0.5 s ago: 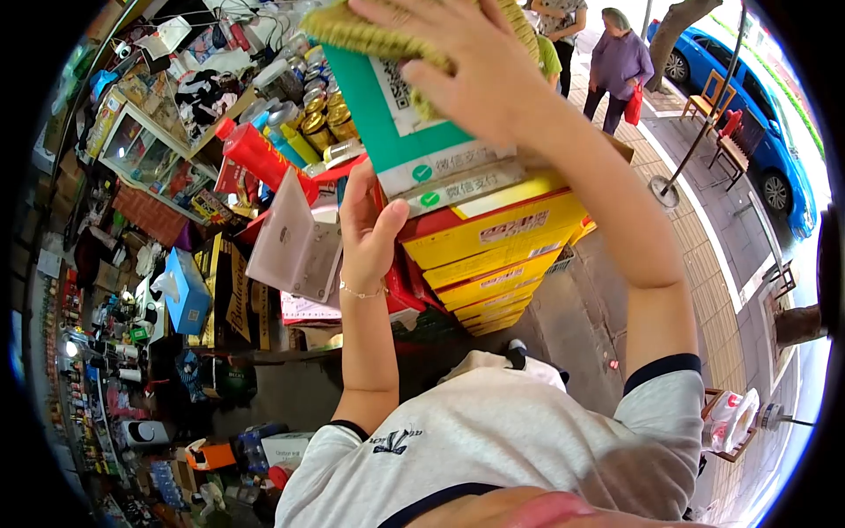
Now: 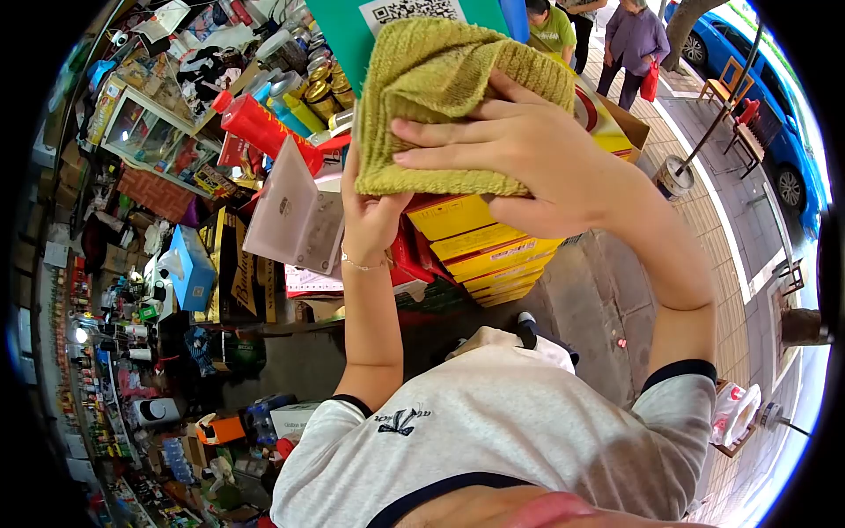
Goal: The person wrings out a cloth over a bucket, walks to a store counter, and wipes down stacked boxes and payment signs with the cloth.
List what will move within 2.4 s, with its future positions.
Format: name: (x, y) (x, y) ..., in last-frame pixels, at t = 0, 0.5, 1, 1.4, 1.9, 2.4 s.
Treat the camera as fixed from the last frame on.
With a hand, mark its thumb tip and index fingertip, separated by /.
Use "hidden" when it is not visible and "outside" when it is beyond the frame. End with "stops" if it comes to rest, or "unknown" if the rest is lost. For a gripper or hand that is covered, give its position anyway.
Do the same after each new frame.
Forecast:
yellow-green cloth: (456, 103) (565, 129) (566, 142) (494, 188) (547, 292) (584, 256)
green QR code payment sign: (400, 33) (426, 71) (403, 75) (396, 77) (376, 87) (410, 73)
left hand: (411, 170)/(379, 117) (389, 168)/(392, 116) (398, 184)/(388, 147) (414, 188)/(395, 155) (444, 189)/(420, 169) (515, 202)/(499, 156)
right hand: (484, 190)/(413, 161) (605, 189)/(552, 149) (554, 181)/(546, 120) (490, 279)/(465, 193) (595, 251)/(555, 241) (642, 230)/(590, 204)

